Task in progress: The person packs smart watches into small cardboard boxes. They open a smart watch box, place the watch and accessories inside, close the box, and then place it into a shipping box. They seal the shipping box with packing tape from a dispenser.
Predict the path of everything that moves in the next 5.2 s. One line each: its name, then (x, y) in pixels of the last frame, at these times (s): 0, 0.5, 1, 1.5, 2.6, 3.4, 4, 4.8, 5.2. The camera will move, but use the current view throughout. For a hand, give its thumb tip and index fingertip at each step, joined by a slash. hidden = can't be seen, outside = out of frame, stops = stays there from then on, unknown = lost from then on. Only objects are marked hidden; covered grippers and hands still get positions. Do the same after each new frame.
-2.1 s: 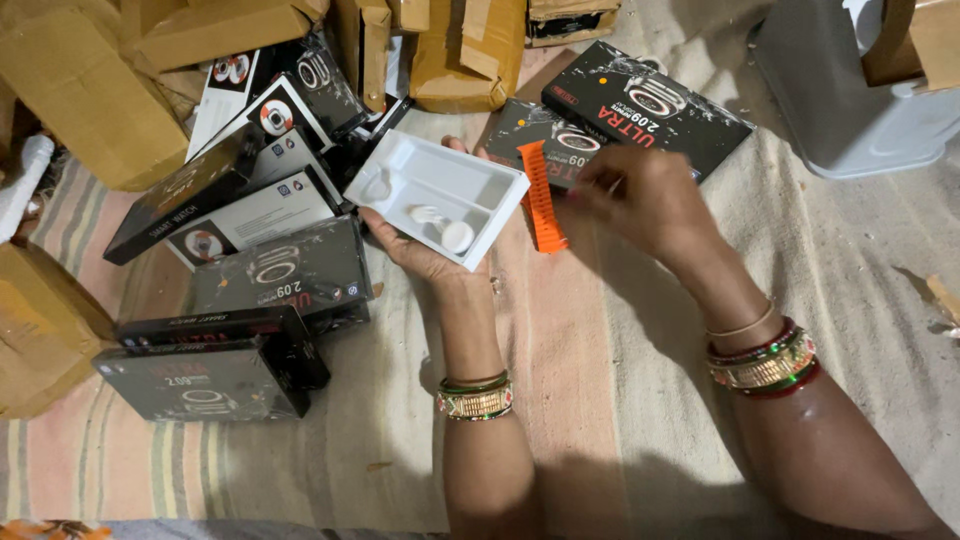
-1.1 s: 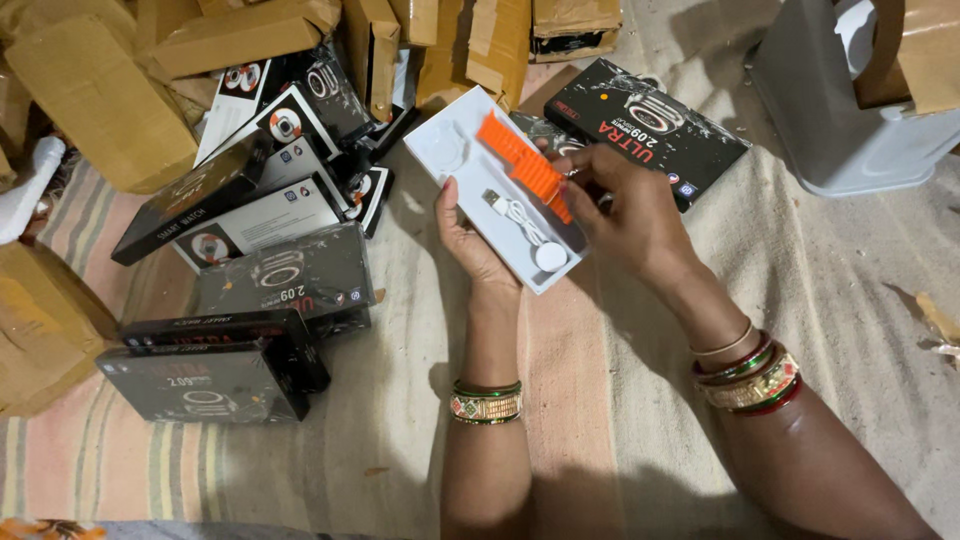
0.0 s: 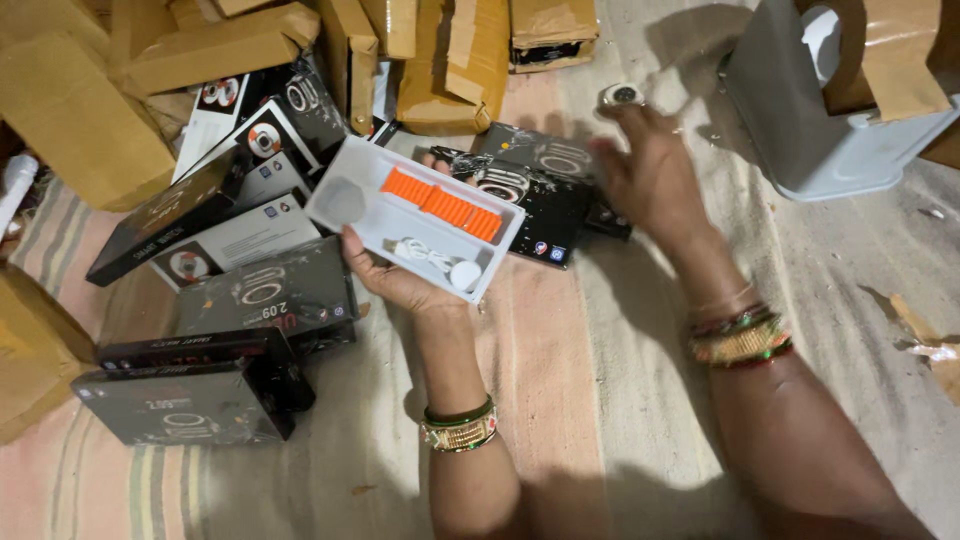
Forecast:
white plastic tray with charging cable: (415, 219) (472, 206) (484, 197) (500, 199) (576, 238) (583, 241) (435, 221) hidden hidden
orange watch strap: (442, 204) (501, 207) (517, 201) (536, 207) (599, 270) (610, 275) (478, 221) hidden hidden
smart watch body: (619, 98) (604, 109) (666, 113) (753, 166) (620, 153) (556, 162) (361, 188) hidden hidden
black Ultra smart watch box: (513, 202) (513, 202) (513, 202) (513, 202) (513, 202) (513, 202) (516, 181) (455, 210) (476, 206)
left hand: (344, 229)/(391, 157) (401, 195)/(470, 150) (419, 181)/(481, 139) (435, 183)/(499, 140) (523, 180)/(568, 183) (513, 179)/(574, 172) (345, 225)/(401, 163) (387, 210)/(419, 160) (429, 189)/(464, 161)
right hand: (592, 157)/(595, 116) (595, 133)/(595, 91) (733, 74)/(666, 83) (839, 70)/(733, 145) (621, 152)/(628, 122) (597, 156)/(615, 143) (547, 250)/(543, 151) (510, 309)/(494, 202) (523, 307)/(502, 194)

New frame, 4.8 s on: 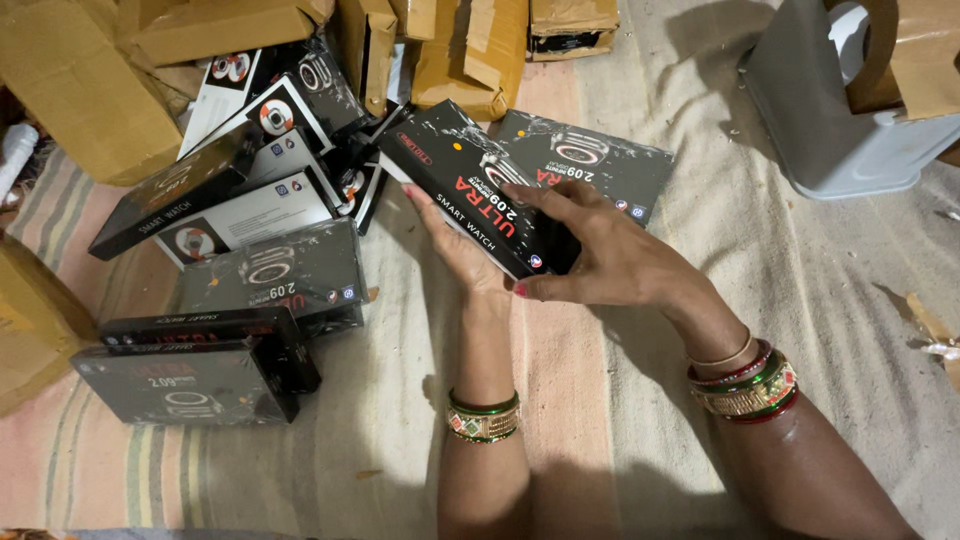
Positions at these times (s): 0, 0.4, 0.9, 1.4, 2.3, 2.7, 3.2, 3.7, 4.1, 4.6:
black Ultra smart watch box: (480, 192) (498, 188) (533, 190) (546, 149) (733, 31) (798, 20) (754, 81) (763, 126) (746, 139) (710, 172)
brown cardboard shipping box: hidden hidden hidden hidden outside (485, 180) (511, 226) (509, 236) (501, 243) (488, 245)
left hand: (402, 193)/(435, 144) (446, 174)/(481, 147) (474, 168)/(500, 155) (521, 159)/(531, 160) outside (398, 211)/(404, 205) (614, 217)/(614, 199) (639, 234)/(616, 182) (638, 248)/(594, 157) (639, 276)/(590, 149)
right hand: (525, 297)/(512, 188) (538, 295)/(522, 180) (603, 212)/(603, 167) (621, 145)/(622, 122) (814, 61)/(829, 33) (912, 39)/(920, 22) (871, 66)/(958, 8) (873, 85)/outside (849, 90)/(917, 16) (797, 121)/(837, 56)

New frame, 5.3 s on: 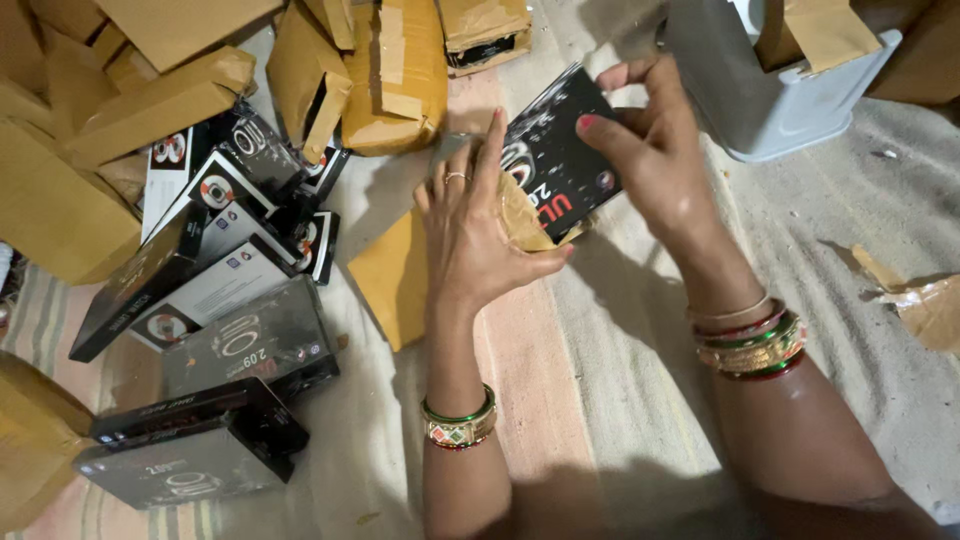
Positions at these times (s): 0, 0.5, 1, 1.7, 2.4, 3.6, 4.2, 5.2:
black Ultra smart watch box: (552, 158) (552, 193) hidden hidden hidden hidden hidden hidden
brown cardboard shipping box: (453, 258) (480, 242) (463, 240) (478, 234) (478, 234) (493, 220) (709, 287) (636, 302)
strip of brown packing tape: hidden hidden (827, 24) (835, 10) (821, 69) (953, 183) (723, 156) (601, 187)
left hand: (566, 255)/(490, 112) (580, 257)/(507, 111) (620, 215)/(557, 96) (748, 32)/outside (770, 99)/outside (564, 207)/(559, 196) (594, 160)/(607, 154) (563, 227)/(551, 250)
right hand: (588, 124)/(609, 80) (577, 158)/(572, 157) (804, 38)/(848, 13) (862, 26)/(863, 58) (816, 116)/(824, 125) (954, 215)/outside (807, 183)/(810, 143) (627, 206)/(684, 162)

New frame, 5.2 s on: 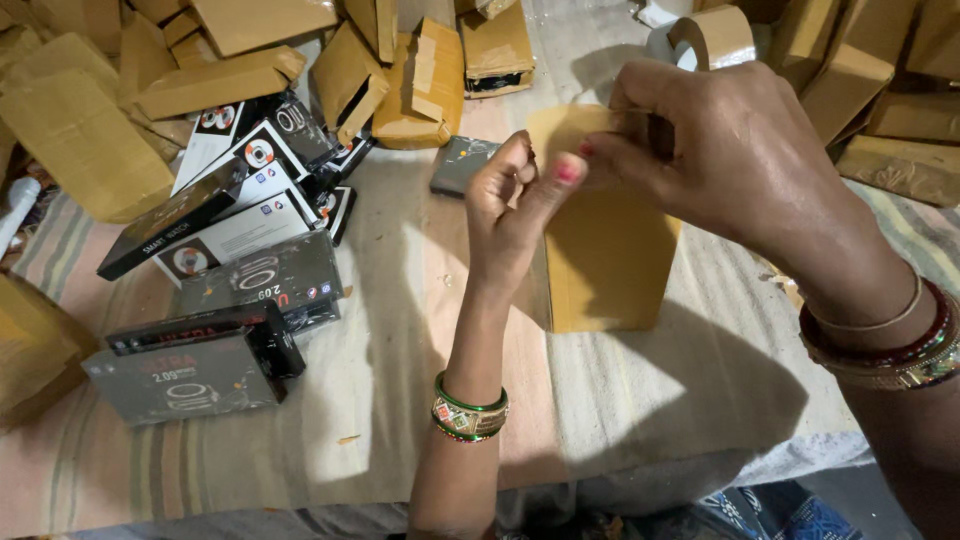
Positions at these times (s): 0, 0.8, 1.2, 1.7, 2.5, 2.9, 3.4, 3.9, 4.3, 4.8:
brown cardboard shipping box: (605, 225) (624, 235) (602, 225) (611, 242) (624, 249) (620, 250) (616, 237) (628, 231) (621, 223) (622, 217)
strip of brown packing tape: (588, 135) (610, 151) (585, 155) (585, 179) (606, 184) (592, 176) (604, 178) (630, 161) (624, 149) (628, 140)
left hand: (563, 152)/(551, 182) (594, 163)/(590, 160) (557, 160)/(544, 149) (516, 147)/(539, 179) (573, 182)/(579, 187) (600, 178)/(590, 177) (536, 152)/(546, 197) (576, 155)/(571, 192) (590, 171)/(575, 188) (592, 168)/(543, 129)
right hand: (603, 151)/(639, 126) (643, 146)/outside (760, 108)/(834, 56) (595, 180)/(591, 149) (635, 179)/(639, 152) (625, 171)/(635, 151) (660, 142)/(678, 89) (653, 160)/(695, 75) (663, 194)/(655, 161) (637, 237)/(693, 119)

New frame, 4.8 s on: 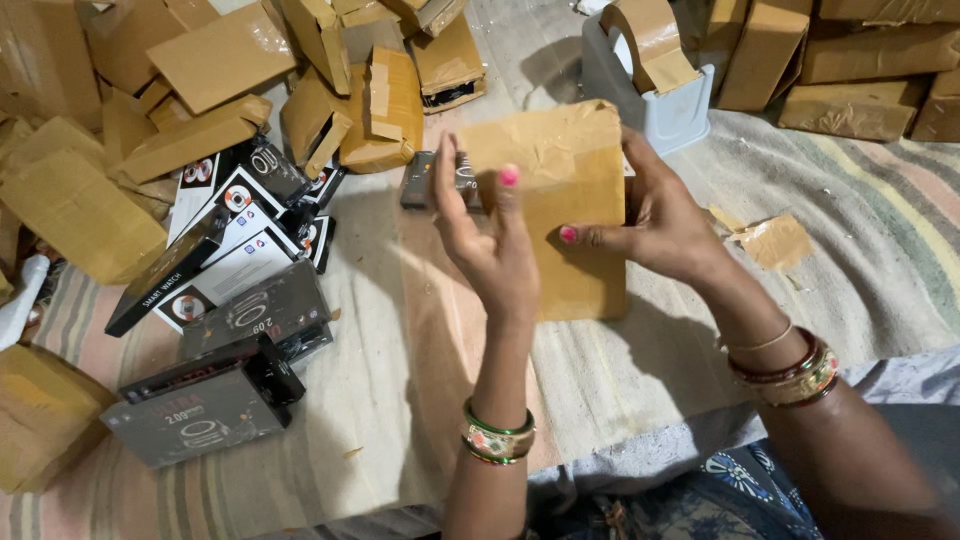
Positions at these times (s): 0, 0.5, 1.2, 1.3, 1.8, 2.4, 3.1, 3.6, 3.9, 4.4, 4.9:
black Ultra smart watch box: hidden (508, 180) (522, 207) (531, 206) (526, 198) hidden hidden hidden hidden hidden hidden
brown cardboard shipping box: (552, 212) (539, 206) (535, 233) (536, 231) (533, 235) (534, 234) (525, 238) (532, 237) stops
strip of brown packing tape: (537, 141) (465, 141) (523, 133) (513, 132) (522, 171) (526, 190) (516, 192) (522, 188) (525, 185) (529, 187) (532, 200)
left hand: (505, 173)/(456, 145) (476, 170)/(457, 126) (468, 137)/(487, 119) (439, 138)/(487, 127) (467, 230)/(450, 166) (500, 215)/(483, 180) (472, 228)/(477, 192) (480, 219)/(485, 183) (469, 232)/(481, 180) (472, 234)/(492, 206) (503, 214)/(484, 228)
right hand: (567, 228)/(598, 110) (555, 214)/(566, 145) (549, 155)/(555, 85) (567, 149)/(564, 74) (587, 157)/(535, 124) (566, 181)/(545, 143) (553, 183)/(542, 163) (561, 177)/(555, 158) (565, 177)/(559, 158) (567, 187)/(560, 172) (555, 229)/(568, 201)

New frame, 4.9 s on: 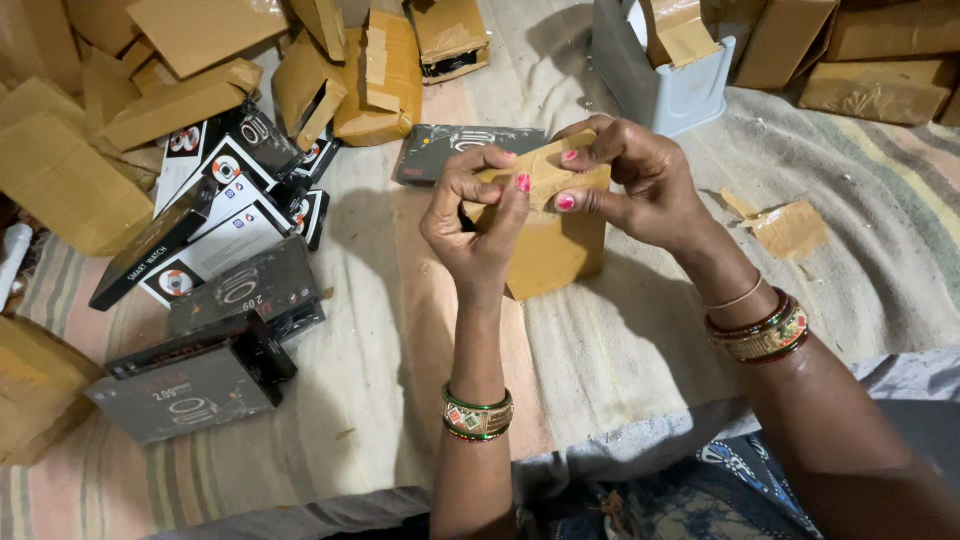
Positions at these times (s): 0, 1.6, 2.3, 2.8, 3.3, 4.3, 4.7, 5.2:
brown cardboard shipping box: (546, 218) (521, 220) (654, 28) hidden hidden hidden hidden hidden
black Ultra smart watch box: (201, 343) (201, 343) (201, 343) (201, 343) (201, 343) (383, 195) (457, 228) (437, 219)
left hand: (515, 186)/(495, 201) (467, 229)/(464, 220) (412, 231)/(450, 203) (446, 238)/(463, 213) (427, 240)/(452, 218) (386, 244)/(432, 208) (381, 251)/(413, 216) (398, 241)/(419, 218)
right hand: (569, 203)/(584, 174) (564, 193)/(581, 142) (745, 40)/outside (708, 22)/outside (490, 197)/(491, 177) (422, 150)/(425, 145) (467, 260)/(458, 195) (443, 263)/(422, 211)

